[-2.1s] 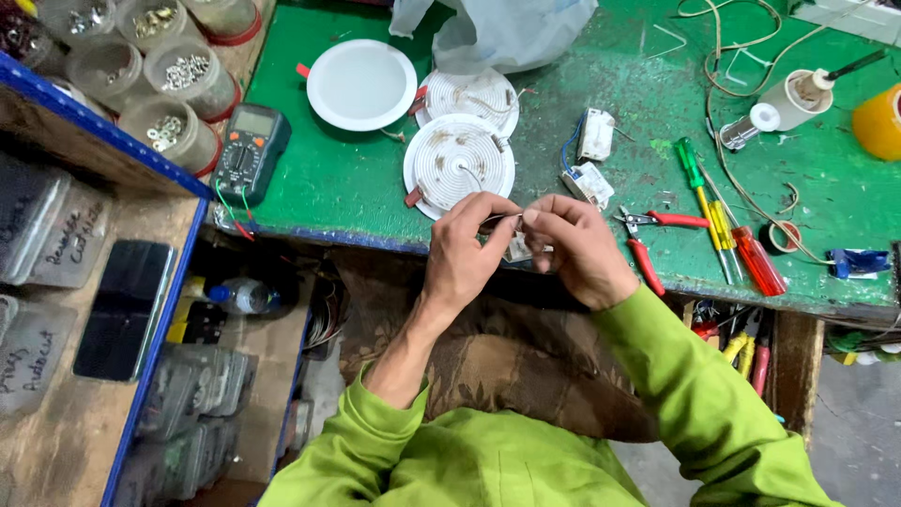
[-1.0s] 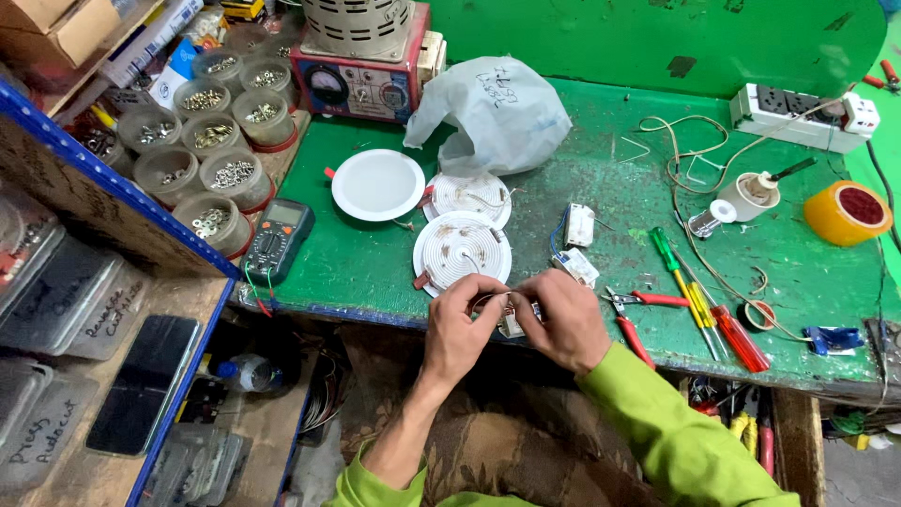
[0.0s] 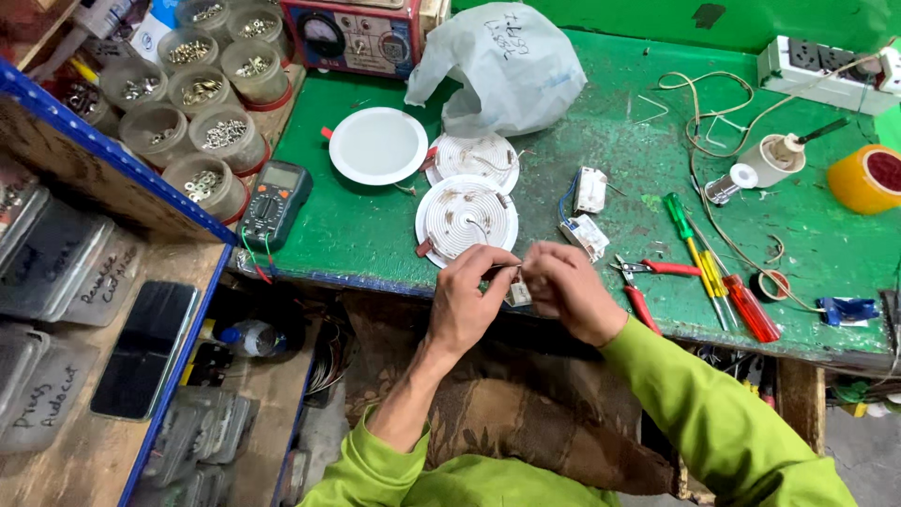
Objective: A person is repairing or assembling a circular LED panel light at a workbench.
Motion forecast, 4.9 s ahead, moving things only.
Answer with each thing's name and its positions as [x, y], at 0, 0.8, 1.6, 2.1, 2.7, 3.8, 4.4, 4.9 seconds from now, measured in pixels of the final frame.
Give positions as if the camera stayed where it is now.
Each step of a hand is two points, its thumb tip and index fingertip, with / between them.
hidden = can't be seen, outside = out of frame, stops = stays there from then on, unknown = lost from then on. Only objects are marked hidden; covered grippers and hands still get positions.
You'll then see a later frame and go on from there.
round white LED panel with stained ribbed back: [466, 221] [466, 221] [466, 221] [489, 215] [486, 191] [479, 197] stops
small LED driver with red and white leads: hidden hidden [508, 287] [540, 246] [504, 158] stops
white LED driver with printed label: [520, 292] [520, 292] [520, 292] [520, 292] [520, 292] [540, 292] stops
left hand: [512, 268]/[518, 261] [509, 268]/[517, 259] [480, 209]/[482, 207] [479, 155]/[479, 155] [507, 187]/[481, 146] [552, 263]/[556, 250] [547, 253]/[552, 247] [547, 261]/[555, 252]
right hand: [524, 265]/[528, 271] [515, 269]/[530, 262] [486, 306]/[502, 261] [574, 255]/[567, 240] [584, 242]/[582, 223] [560, 267]/[578, 237] [680, 266]/[681, 251] [893, 350]/[889, 316]

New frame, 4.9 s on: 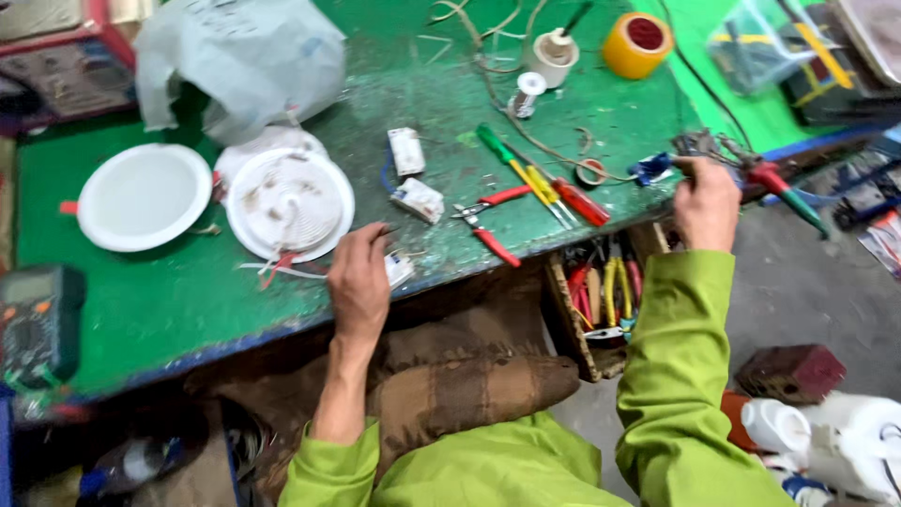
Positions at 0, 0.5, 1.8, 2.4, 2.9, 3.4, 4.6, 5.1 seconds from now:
blue-taped test socket with cord: [652, 169] [651, 172] [397, 215] [396, 221] [396, 222] [393, 223] [386, 221] [386, 222]
right hand: [687, 184]/[676, 158] [657, 178]/[649, 162] [419, 202]/[408, 195] [417, 208]/[407, 197] [413, 213]/[404, 200] [406, 216]/[399, 201] stops

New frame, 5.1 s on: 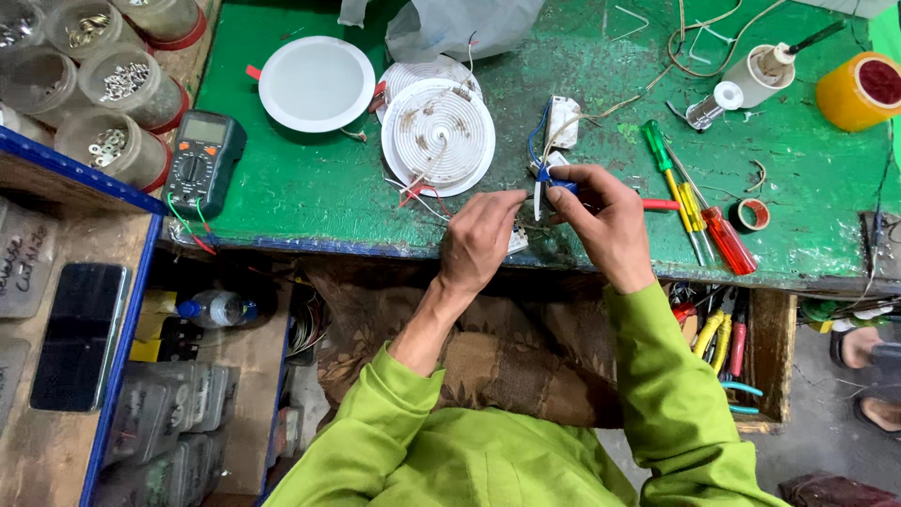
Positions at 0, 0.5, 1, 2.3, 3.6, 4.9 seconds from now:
round white LED panel with stained ribbed back: [438, 137] [438, 137] [438, 137] [438, 137] [438, 137] [364, 194]
small LED driver with red and white leads: [462, 93] [462, 93] [462, 93] [462, 93] [462, 93] [468, 216]
white LED driver with printed label: [517, 239] [518, 240] [518, 241] [522, 236] hidden [495, 243]
blue-taped test socket with cord: [542, 190] [540, 194] [539, 194] [669, 189] stops
left hand: [513, 201]/[526, 191] [515, 205]/[529, 194] [515, 205]/[526, 195] [522, 219]/[530, 198] [425, 151]/[436, 151] [323, 165]/[335, 168]
right hand: [552, 191]/[554, 172] [549, 194]/[553, 174] [550, 194]/[552, 175] [677, 196]/[678, 159] [431, 205]/[436, 202] [494, 190]/[487, 184]

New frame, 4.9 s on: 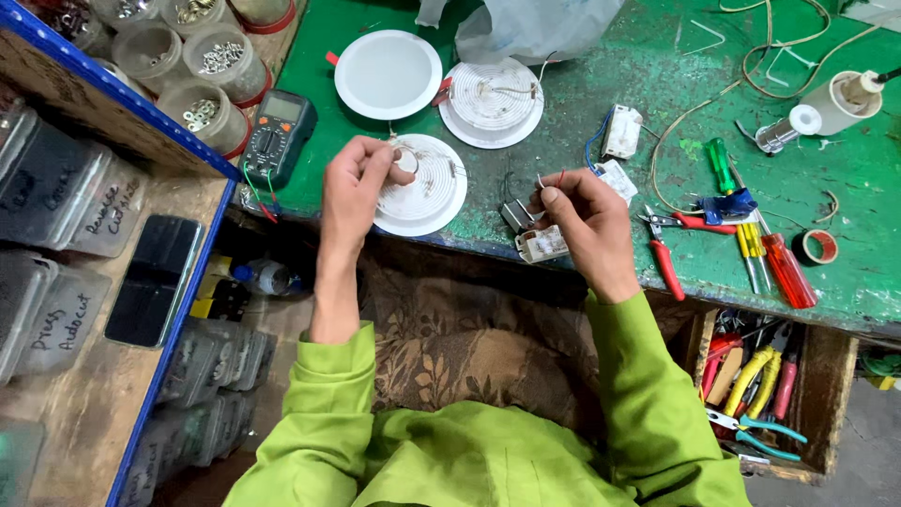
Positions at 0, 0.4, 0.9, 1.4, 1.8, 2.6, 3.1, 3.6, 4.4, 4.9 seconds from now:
round white LED panel with stained ribbed back: [418, 184] [415, 182] [439, 107] [526, 2] stops
small LED driver with red and white leads: [517, 215] [516, 214] [518, 212] [528, 210] [542, 208] [481, 200] [485, 199] [481, 202] [496, 227] [496, 227]
white LED driver with printed label: [542, 245] [542, 245] [542, 245] [542, 245] [542, 245] [606, 139] [605, 124] [573, 8] stops
left hand: [388, 151]/[397, 155] [385, 179]/[379, 167] [414, 10]/[420, 44] unknown
right hand: [547, 191]/[541, 185] [537, 205]/[531, 193] [540, 208]/[529, 202] [563, 192]/[553, 180] [576, 188]/[566, 175] [595, 173]/[620, 136] [612, 148]/[629, 118] outside [551, 92]/[554, 93] [566, 147]/[581, 112]

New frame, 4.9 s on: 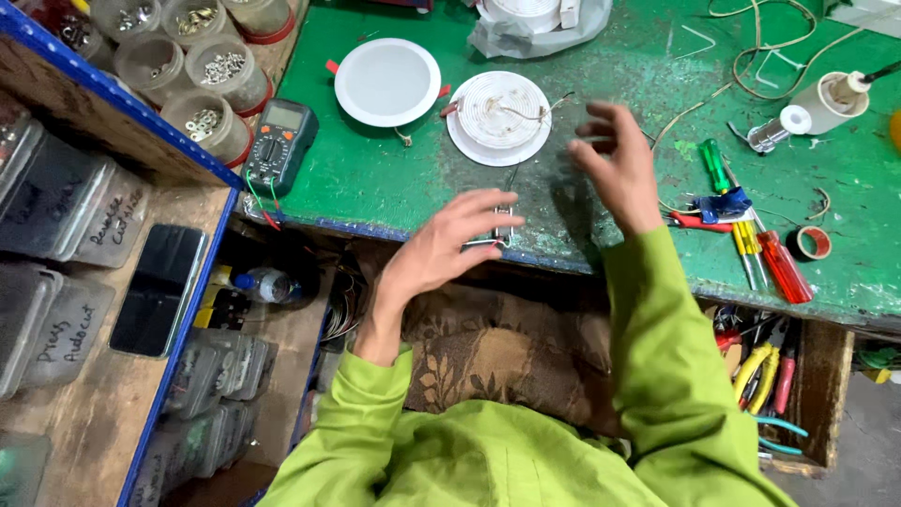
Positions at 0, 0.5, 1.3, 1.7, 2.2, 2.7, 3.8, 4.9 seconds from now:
round white LED panel with ribbed back: [498, 118] [498, 118] [498, 118] [498, 118] [494, 110] [519, 154] [518, 152] [521, 146]
small LED driver with red and white leads: [503, 225] [548, 213] [538, 190] [511, 147] hidden hidden [505, 215] hidden
left hand: [500, 246]/[520, 222] [586, 218]/[575, 200] [582, 172]/[580, 168] [541, 124]/[541, 121] [572, 121]/[568, 118] [557, 137]/[561, 133] [551, 157]/[559, 141] [559, 162]/[567, 159]
right hand: [569, 144]/[584, 109] [599, 160]/[598, 139] [599, 164]/[592, 156] [604, 122]/[609, 103] [571, 118]/[572, 115] [563, 150]/[565, 146] [566, 160]/[566, 154] [566, 161]/[573, 174]

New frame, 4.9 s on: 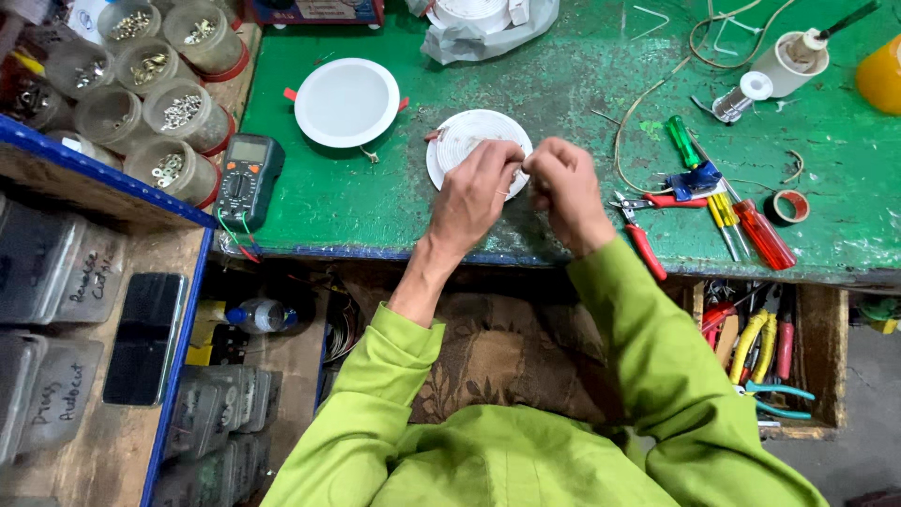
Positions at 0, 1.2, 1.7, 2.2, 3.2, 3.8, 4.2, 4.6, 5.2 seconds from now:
left hand: [516, 163]/[522, 158] [507, 165]/[513, 162] [510, 169]/[518, 167] [500, 189]/[497, 168] [501, 171]/[505, 166] [512, 183]/[514, 178] [520, 192]/[522, 186] stops
right hand: [524, 161]/[533, 172] [522, 181]/[530, 172] [522, 172]/[525, 179] [532, 177]/[532, 185] [530, 198]/[533, 175] [540, 189]/[535, 184] [539, 180]/[537, 173] [539, 186]/[539, 181] [530, 192]/[533, 185]

